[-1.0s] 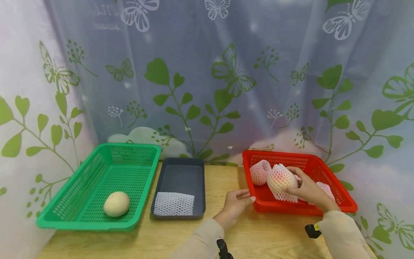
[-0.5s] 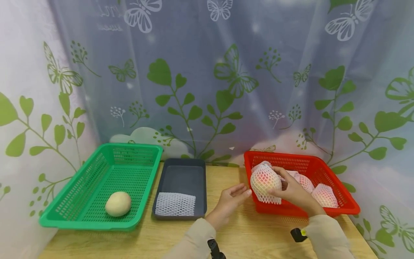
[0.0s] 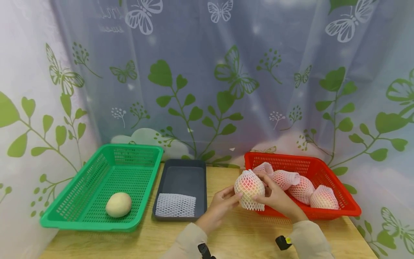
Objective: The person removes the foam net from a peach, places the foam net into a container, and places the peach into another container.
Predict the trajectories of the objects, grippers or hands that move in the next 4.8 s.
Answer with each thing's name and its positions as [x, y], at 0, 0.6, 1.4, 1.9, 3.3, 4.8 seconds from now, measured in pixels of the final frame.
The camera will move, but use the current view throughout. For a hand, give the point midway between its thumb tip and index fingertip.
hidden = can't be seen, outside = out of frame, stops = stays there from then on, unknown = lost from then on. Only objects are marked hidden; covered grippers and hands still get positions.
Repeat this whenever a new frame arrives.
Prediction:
red and yellow peach: [249, 189] [234, 198] [225, 218] stops
white foam net sleeve: [250, 191] [235, 201] [225, 220] stops
left hand: [239, 186] [226, 192] [218, 211] [216, 211] [216, 210] [197, 185]
right hand: [250, 183] [237, 191] [229, 210] [227, 211] [228, 208] [250, 188]

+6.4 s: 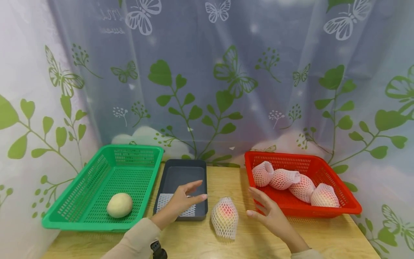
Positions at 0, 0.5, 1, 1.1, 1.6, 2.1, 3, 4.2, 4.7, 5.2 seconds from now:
red and yellow peach: [224, 217] [225, 216] [225, 216] [225, 216] [225, 207] [228, 199] [227, 200] [221, 200] [216, 199] [211, 198]
white foam net sleeve: [224, 219] [225, 219] [224, 218] [224, 218] [225, 207] [227, 198] [226, 200] [222, 199] [219, 199] [215, 197]
left hand: [205, 185] [218, 195] [222, 202] [222, 202] [218, 197] [218, 193] [211, 191] [210, 194] [211, 196] [206, 195]
right hand: [246, 195] [230, 208] [227, 207] [228, 207] [227, 201] [227, 195] [225, 194] [225, 193] [223, 192] [226, 189]

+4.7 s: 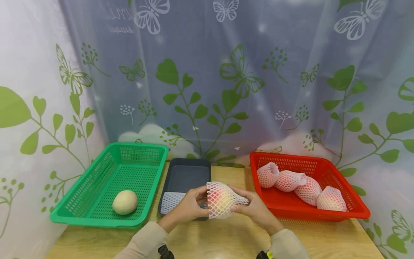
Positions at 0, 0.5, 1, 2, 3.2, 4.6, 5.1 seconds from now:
red and yellow peach: [221, 199] [216, 197] [213, 196] [164, 176] [98, 194] [100, 203] [100, 205]
white foam net sleeve: [224, 199] [220, 197] [219, 196] [206, 180] [185, 183] [182, 188] [183, 190]
left hand: [216, 196] [211, 195] [209, 191] [161, 172] [103, 187] [107, 193] [107, 196]
right hand: [228, 192] [230, 190] [231, 187] [221, 175] [199, 176] [179, 191] [178, 197]

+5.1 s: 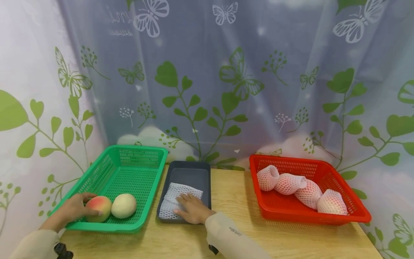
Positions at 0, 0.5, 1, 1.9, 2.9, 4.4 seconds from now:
left hand: [106, 199] [106, 199] [106, 196] [123, 181] [183, 179] [249, 195]

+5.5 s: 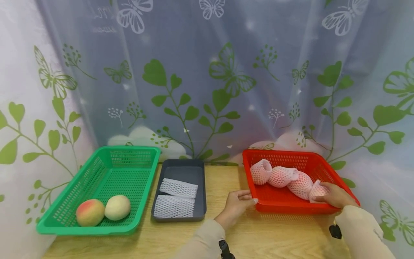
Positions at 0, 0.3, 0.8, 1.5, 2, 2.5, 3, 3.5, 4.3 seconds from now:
peach wrapped in white foam net: [320, 192] [318, 192] [318, 192] [320, 190] [327, 185] [316, 175] [294, 174] [270, 176] [240, 192]
left hand: [253, 192] [253, 193] [253, 194] [253, 193] [253, 193] [253, 193] [252, 192] [247, 184] [233, 183]
right hand: [311, 187] [309, 189] [310, 190] [313, 185] [320, 178] [310, 169] [289, 168] [268, 171] [239, 185]

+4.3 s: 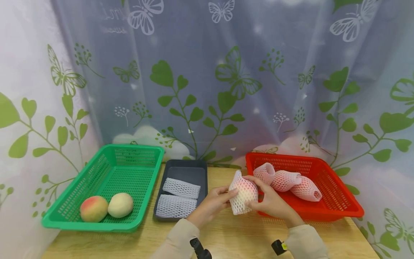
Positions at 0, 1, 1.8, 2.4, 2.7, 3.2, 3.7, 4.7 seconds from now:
peach wrapped in white foam net: [243, 194] [229, 208] [230, 209] [228, 207] [229, 207] [229, 208] stops
left hand: [236, 185] [223, 200] [223, 198] [221, 197] [223, 198] [223, 197] [223, 196] [208, 179]
right hand: [241, 187] [234, 200] [235, 201] [234, 199] [234, 199] [235, 199] [236, 198] [247, 181]

